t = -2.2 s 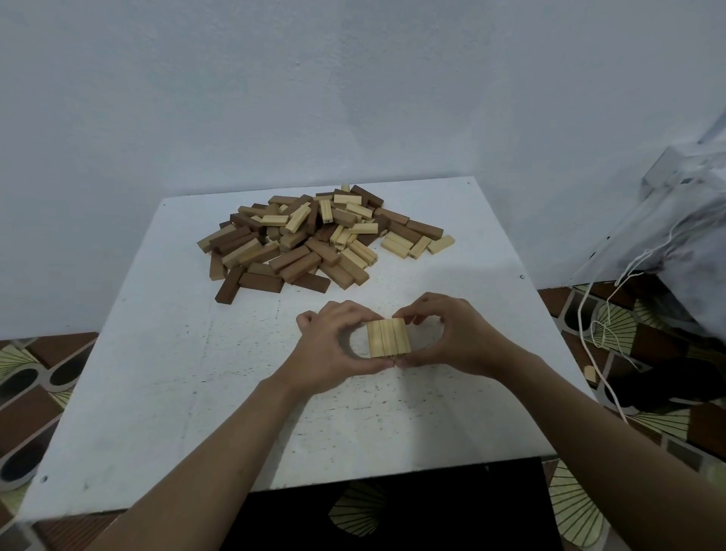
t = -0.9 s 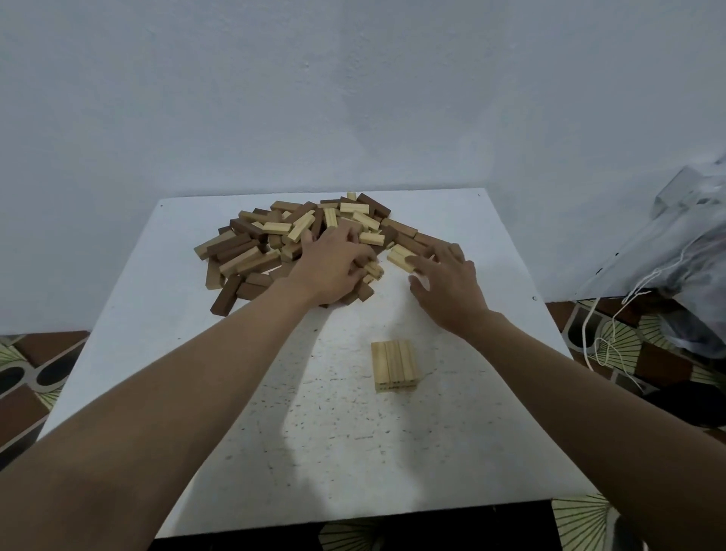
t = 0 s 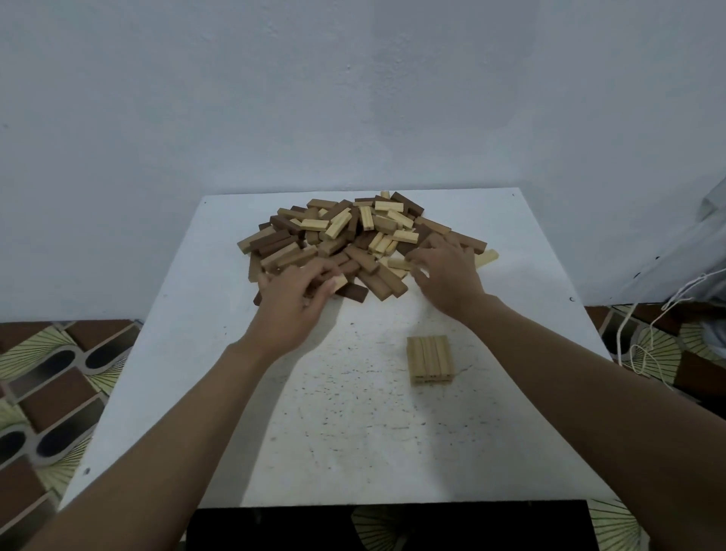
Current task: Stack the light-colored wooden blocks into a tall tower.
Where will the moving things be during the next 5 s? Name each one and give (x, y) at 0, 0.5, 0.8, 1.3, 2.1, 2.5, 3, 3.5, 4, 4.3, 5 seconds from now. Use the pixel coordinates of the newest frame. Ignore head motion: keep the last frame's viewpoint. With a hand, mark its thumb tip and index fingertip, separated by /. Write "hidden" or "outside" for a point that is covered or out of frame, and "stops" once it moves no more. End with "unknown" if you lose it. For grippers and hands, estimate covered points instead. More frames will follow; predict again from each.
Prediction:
light wooden block: (336, 283) (321, 332) (332, 341) (332, 342) (333, 337) (335, 338) (331, 339) (337, 328) (329, 323) (338, 327) (339, 329)
light wooden block: (400, 264) (354, 334) (356, 348) (356, 348) (356, 348) (356, 348) (359, 343) (349, 337) (344, 336) stops
light wooden block: (399, 264) (399, 264) (399, 264) (399, 264) (385, 277) (379, 338) (371, 351) (354, 346) (351, 346) (354, 348) (346, 348)
left hand: (333, 278)/(339, 278) (329, 326)/(323, 332) (326, 327)/(338, 323) (351, 357)/(347, 320) (342, 346)/(338, 319) (349, 357)/(354, 338) (350, 357)/(341, 319) (335, 347)/(344, 332) (315, 334)/(337, 323) (339, 349)/(338, 325) (335, 353)/(336, 316)
right hand: (417, 265)/(408, 260) (365, 322)/(354, 321) (372, 306)/(364, 302) (427, 264)/(421, 267) (385, 282)/(381, 275) (381, 341)/(365, 337) (370, 350)/(362, 327) (352, 344)/(358, 326) (358, 356)/(360, 323) (358, 348)/(359, 320) (359, 348)/(360, 324)

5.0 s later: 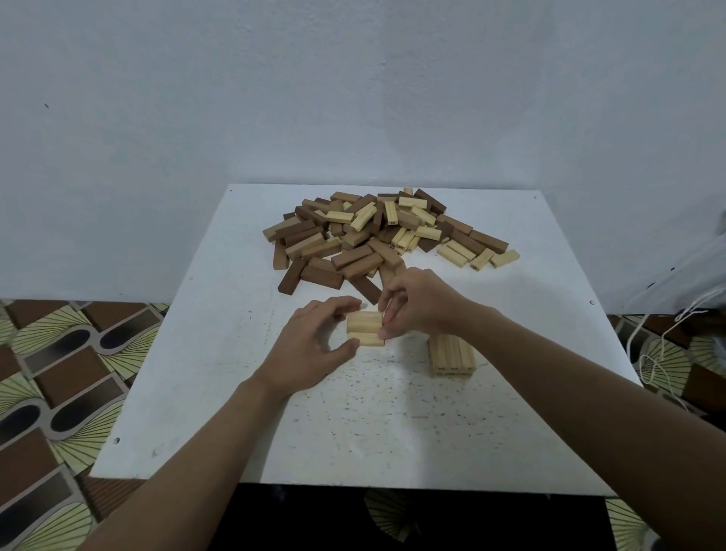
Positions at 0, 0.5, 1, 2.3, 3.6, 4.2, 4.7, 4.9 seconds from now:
light wooden block: (364, 317) (365, 317) (365, 317) (365, 317) (451, 330) stops
light wooden block: (364, 326) (365, 327) (365, 327) (365, 328) (453, 343) stops
light wooden block: (365, 339) (365, 339) (366, 339) (367, 339) (455, 356) stops
left hand: (359, 341)/(360, 305) (357, 341)/(358, 305) (360, 343)/(360, 308) (360, 342)/(359, 302) (453, 365)/(445, 325) (453, 368)/(445, 326) stops
right hand: (381, 338)/(383, 314) (382, 349)/(380, 312) (384, 349)/(382, 316) (372, 347)/(378, 322) (464, 366)/(465, 326) (463, 366)/(461, 327) (465, 374)/(459, 313) (465, 369)/(461, 321)

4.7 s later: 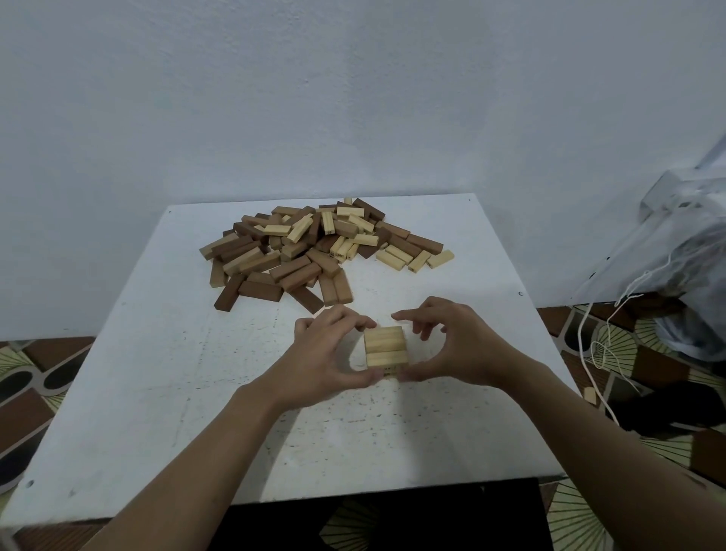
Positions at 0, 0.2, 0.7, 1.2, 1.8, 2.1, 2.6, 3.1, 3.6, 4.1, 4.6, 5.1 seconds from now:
light wooden block: (420, 260) (420, 260) (420, 260) (420, 260) (420, 260) (420, 260) (420, 260) (420, 260) (419, 261) (357, 311) (337, 318) (306, 330)
light wooden block: (440, 258) (440, 258) (440, 258) (440, 258) (440, 258) (440, 258) (440, 258) (440, 258) (440, 258) (440, 258) (411, 283) (353, 312)
left hand: (384, 374)/(378, 327) (382, 372)/(379, 332) (382, 370)/(380, 331) (365, 369)/(361, 326) (365, 388)/(360, 332) (366, 389)/(362, 335) (355, 375)/(358, 328) (334, 320)/(340, 301) (324, 308)/(329, 289) (338, 322)/(355, 295) (331, 328)/(335, 329) (304, 330)/(307, 324)
right hand: (395, 373)/(390, 314) (395, 368)/(392, 321) (394, 366)/(395, 324) (420, 361)/(413, 319) (408, 374)/(406, 325) (405, 374)/(405, 324) (427, 351)/(412, 319) (425, 310)/(409, 305) (415, 282)/(410, 270) (372, 288)/(353, 293) (418, 284)/(409, 272) (396, 265)/(388, 257)

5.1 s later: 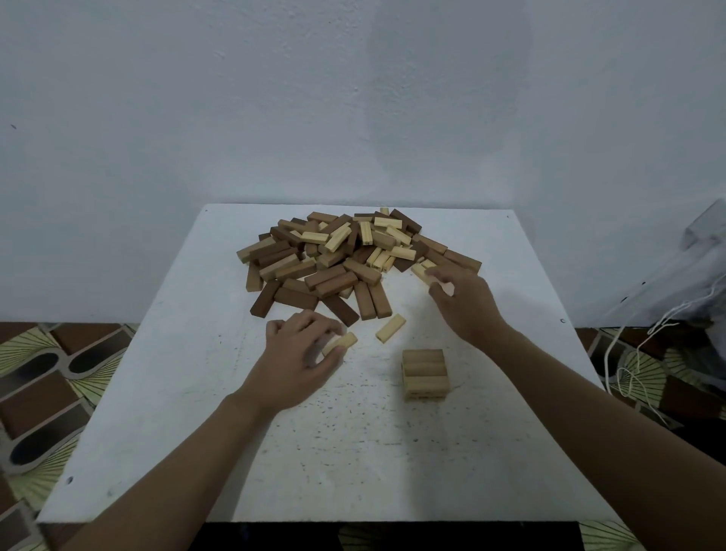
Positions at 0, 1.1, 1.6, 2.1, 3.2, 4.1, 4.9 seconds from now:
light wooden block: (341, 343) (350, 331) (349, 344) (343, 354) (341, 355) (413, 348) (415, 362)
light wooden block: (390, 328) (390, 328) (368, 344) (356, 353) (354, 354) (427, 348) (428, 363)
light wooden block: (424, 275) (405, 333) (384, 343) (368, 351) (367, 351) (439, 346) (440, 361)
left hand: (340, 344)/(344, 338) (340, 335)/(352, 321) (353, 363)/(354, 337) (356, 374)/(352, 327) (358, 373)/(351, 338) (432, 369)/(422, 326) (434, 387)/(424, 348)
right hand: (435, 283)/(427, 274) (420, 332)/(398, 312) (390, 341)/(376, 329) (360, 353)/(356, 324) (352, 373)/(355, 340) (423, 368)/(420, 326) (426, 383)/(422, 341)

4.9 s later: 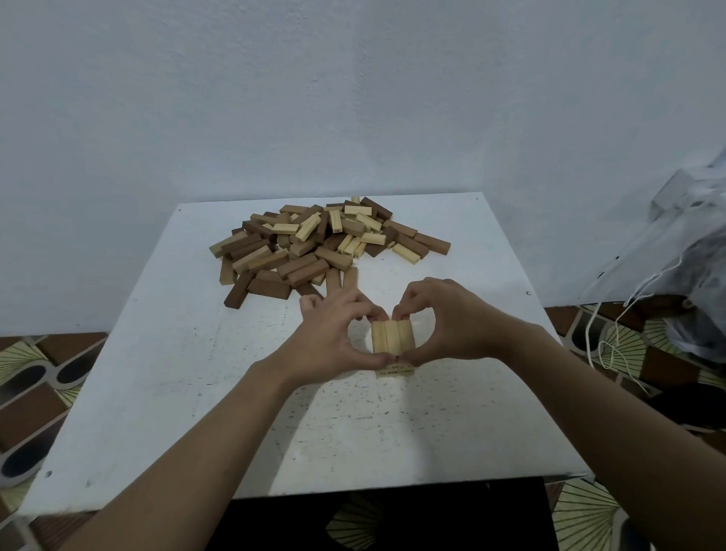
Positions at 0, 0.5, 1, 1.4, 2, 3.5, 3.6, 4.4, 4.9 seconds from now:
light wooden block: (405, 253) (405, 253) (405, 253) (405, 253) (405, 253) (405, 253) (405, 253) (400, 252) (375, 279)
left hand: (399, 360)/(390, 324) (398, 364)/(389, 324) (395, 376)/(387, 320) (400, 369)/(391, 323) (400, 369)/(392, 325) (380, 326)/(381, 307) (372, 311)/(371, 306) (324, 304)/(322, 286) (315, 301)/(330, 280)
right hand: (392, 357)/(389, 319) (395, 360)/(389, 319) (404, 365)/(401, 312) (400, 363)/(399, 315) (401, 363)/(401, 316) (405, 317)/(406, 301) (406, 296)/(409, 292) (400, 275)/(395, 260) (378, 280)/(371, 285)

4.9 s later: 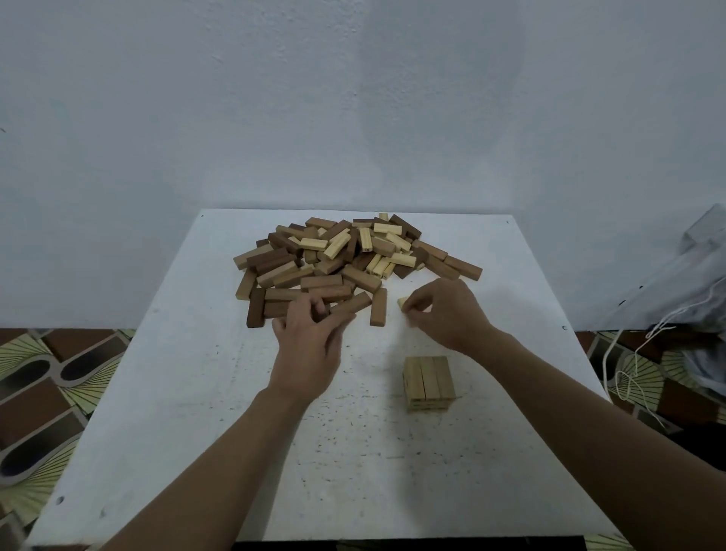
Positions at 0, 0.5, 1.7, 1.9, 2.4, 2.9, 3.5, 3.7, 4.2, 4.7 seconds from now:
light wooden block: (405, 303) (385, 332) (347, 327) (341, 328) (339, 326) (346, 330) (350, 337) (354, 336) (337, 350) (326, 357)
light wooden block: (403, 260) (401, 258) (391, 333) (391, 333) (391, 333) (391, 333) (391, 333) (391, 333) (359, 353) (333, 365)
light wooden block: (365, 240) (365, 240) (365, 240) (365, 240) (370, 237) (394, 304) (403, 349) (398, 349) (368, 362) (338, 376)
left hand: (343, 323)/(359, 303) (371, 345)/(375, 325) (350, 327)/(348, 325) (349, 323)/(349, 324) (347, 322)/(346, 322) (350, 339)/(347, 322) (357, 339)/(360, 332) (349, 343)/(357, 332) (338, 370)/(341, 342) (334, 391)/(331, 349)
right hand: (410, 306)/(402, 310) (410, 284)/(400, 272) (394, 309)/(390, 306) (390, 270)/(384, 268) (369, 245)/(365, 240) (410, 305)/(400, 300) (412, 347)/(403, 318) (407, 349)/(397, 320) (371, 360)/(362, 339) (342, 381)/(349, 346)

